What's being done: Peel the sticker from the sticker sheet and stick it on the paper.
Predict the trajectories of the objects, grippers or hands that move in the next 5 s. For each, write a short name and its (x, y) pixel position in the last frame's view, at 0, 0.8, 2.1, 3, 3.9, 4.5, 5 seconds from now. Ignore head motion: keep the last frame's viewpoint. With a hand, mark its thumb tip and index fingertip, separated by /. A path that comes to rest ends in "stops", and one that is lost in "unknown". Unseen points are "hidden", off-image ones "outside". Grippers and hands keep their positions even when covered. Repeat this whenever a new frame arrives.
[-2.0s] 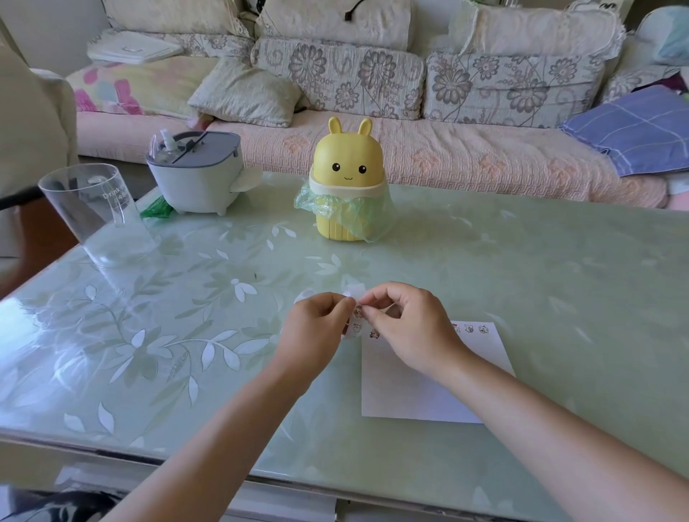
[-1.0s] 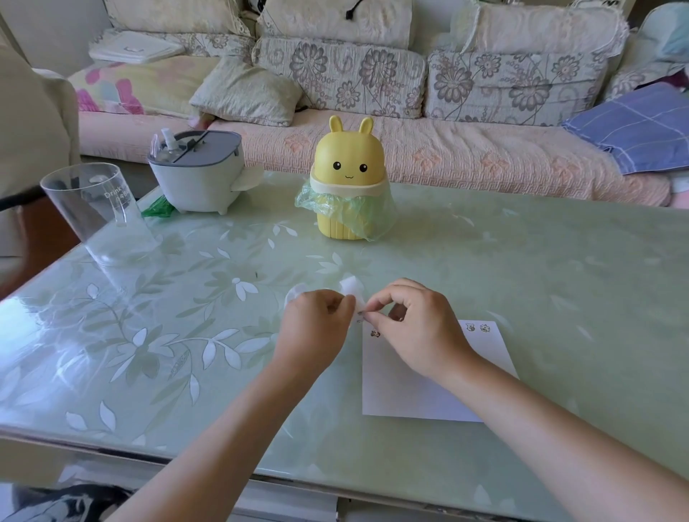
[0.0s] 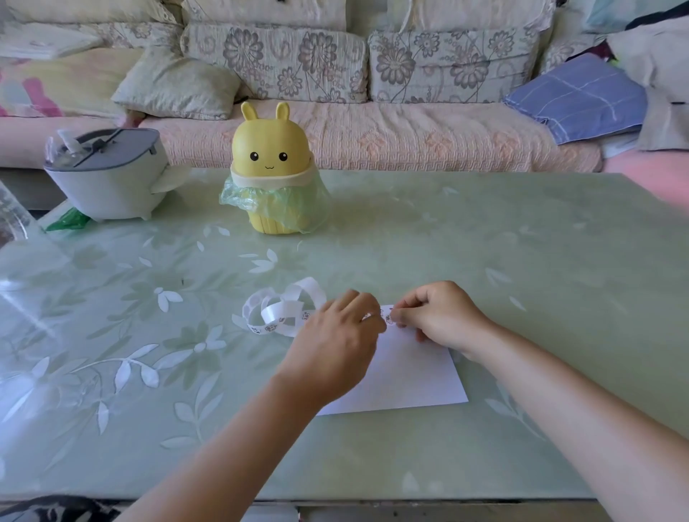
curled white sticker strip: (282, 309) (282, 309) (282, 309) (282, 309) (274, 308) (254, 329) (238, 338)
left hand: (367, 332)/(375, 329) (366, 341)/(370, 326) (379, 346)/(381, 305) (307, 311)/(305, 302) (272, 312)/(275, 318) (257, 305)/(262, 317) (234, 300)/(246, 312)
right hand: (395, 316)/(395, 319) (390, 321)/(387, 323) (389, 360)/(381, 310) (351, 304)/(343, 304) (287, 287)/(263, 269) (261, 311)/(268, 312) (269, 298)/(271, 302)

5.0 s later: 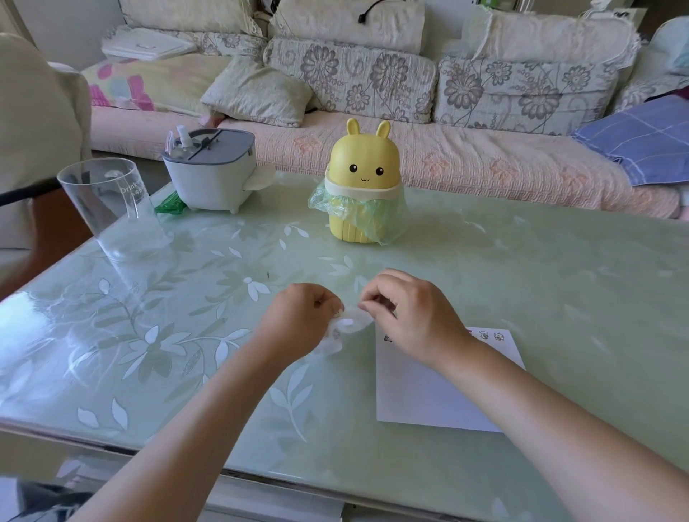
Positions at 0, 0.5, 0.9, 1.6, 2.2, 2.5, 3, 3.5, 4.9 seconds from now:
curled white sticker strip: (332, 336) (284, 325) (247, 316) (275, 313) (348, 307) (369, 299) (368, 299) (370, 302) (343, 314)
blank white piece of backing paper: (356, 319) (387, 299) (385, 294) (333, 264) stops
left hand: (331, 300)/(341, 313) (335, 299)/(336, 283) (339, 302)/(342, 270) (276, 324)/(273, 294) (352, 319)/(361, 281) (369, 311)/(370, 306) (369, 299)/(375, 302) (367, 304)/(371, 309) (466, 310)/(469, 320)
right hand: (366, 303)/(370, 306) (380, 303)/(367, 286) (391, 292)/(375, 296) (303, 309)/(280, 283) (348, 306)/(354, 293) (375, 299)/(383, 295) (373, 296)/(371, 290) (387, 291)/(379, 295) (480, 307)/(478, 300)

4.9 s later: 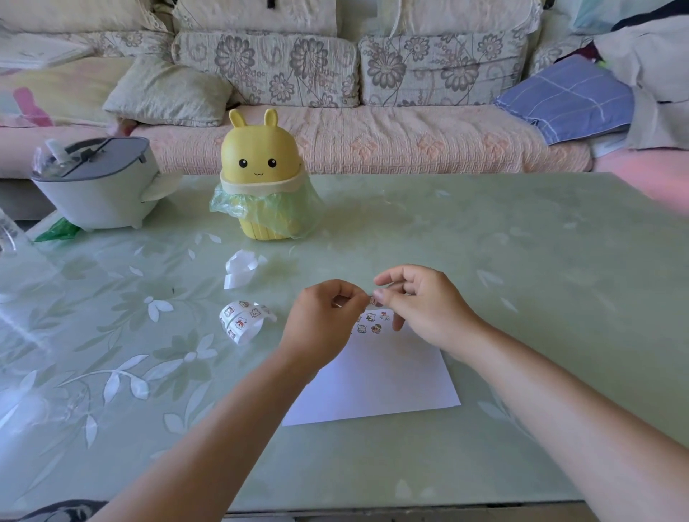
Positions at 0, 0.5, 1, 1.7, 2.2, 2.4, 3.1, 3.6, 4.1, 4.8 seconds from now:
small cartoon sticker: (374, 298) (369, 282) (389, 289) (391, 326) (390, 325) (391, 327) hidden hidden hidden hidden
left hand: (364, 296)/(367, 305) (360, 280)/(365, 287) (358, 297)/(361, 288) (368, 333)/(377, 321) (364, 340)/(385, 323) (364, 342)/(383, 329) (371, 354)/(369, 329) (363, 358)/(347, 307) (266, 315)/(286, 300) (244, 314)/(248, 311)
right hand: (379, 290)/(378, 282) (379, 284)/(374, 289) (399, 288)/(398, 301) (393, 315)/(407, 329) (390, 318)/(398, 333) (387, 319)/(419, 323) (394, 357)/(388, 307) (371, 350)/(372, 303) (347, 314)/(340, 306) (266, 303)/(268, 322)

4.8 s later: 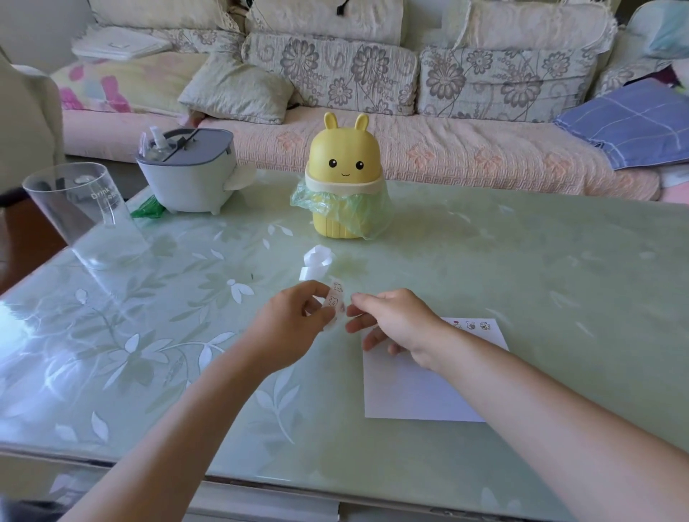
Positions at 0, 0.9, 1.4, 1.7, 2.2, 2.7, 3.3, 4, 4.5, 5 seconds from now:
curled white sticker strip: (333, 301) (344, 317) (327, 324) (329, 327) (335, 337) (343, 342) (334, 287) (324, 291) stops
small cartoon sticker: hidden hidden hidden hidden hidden hidden hidden hidden (341, 316) (408, 300)
left hand: (333, 306)/(338, 303) (334, 315)/(339, 303) (319, 295)/(331, 310) (324, 299)/(332, 312) (322, 311)/(344, 317) (342, 357)/(339, 336) (323, 289)/(329, 311) (342, 303)/(342, 317) (326, 311)/(339, 321) (365, 297)/(353, 292)
right hand: (353, 297)/(351, 316) (341, 300)/(351, 288) (333, 308)/(331, 299) (337, 308)/(330, 302) (345, 311)/(331, 287) (353, 340)/(331, 319) (337, 313)/(346, 299) (338, 316)/(336, 309) (341, 319)/(345, 320) (410, 299)/(411, 303)

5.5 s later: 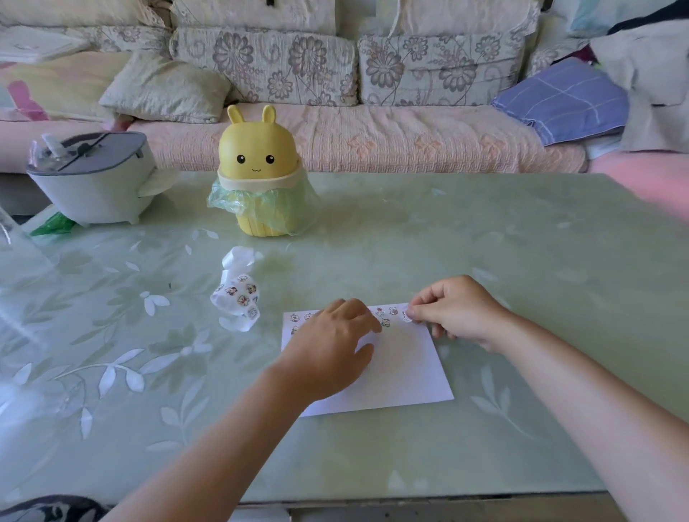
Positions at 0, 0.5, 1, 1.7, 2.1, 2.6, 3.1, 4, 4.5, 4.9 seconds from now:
small cartoon sticker: (407, 315) (402, 320) (401, 320) hidden hidden hidden (387, 323) stops
left hand: (369, 342)/(377, 327) (376, 343)/(386, 332) (376, 342)/(386, 329) (391, 344)/(396, 321) (392, 344)/(387, 326) (375, 346)/(368, 299) (338, 343)/(306, 299) (245, 303)/(243, 304) (231, 292)/(235, 304) (230, 294)/(238, 309)
right hand: (410, 313)/(412, 315) (401, 315)/(403, 319) (402, 317)/(400, 318) (421, 317)/(409, 306) (414, 349)/(411, 335) (390, 350)/(384, 303) (380, 336)/(392, 296) (261, 308)/(253, 292) (241, 303)/(245, 280) (239, 307)/(242, 295)

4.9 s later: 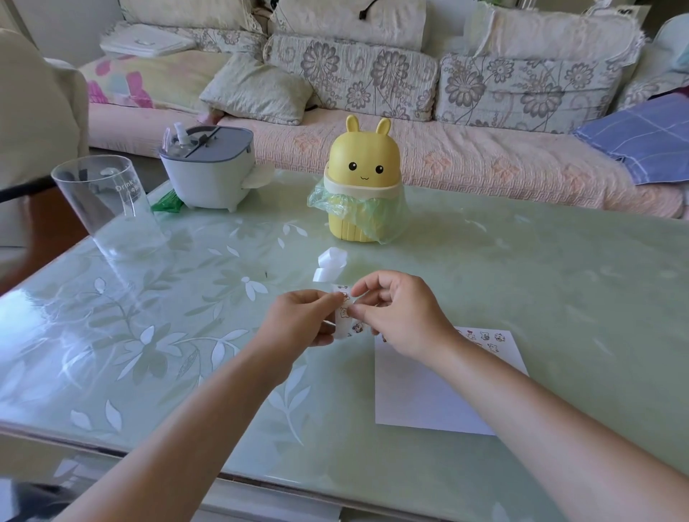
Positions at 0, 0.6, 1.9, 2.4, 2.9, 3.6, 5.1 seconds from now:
left hand: (342, 294)/(345, 308) (340, 295)/(345, 310) (376, 366)/(387, 355) (371, 367)/(393, 355) (372, 367)/(387, 343) (387, 380)/(385, 369) (351, 317)/(356, 311)
right hand: (349, 307)/(353, 296) (347, 308)/(344, 302) (390, 343)/(392, 350) (389, 346)/(387, 348) (401, 350)/(396, 341) (400, 390)/(390, 340) (376, 302)/(375, 322)

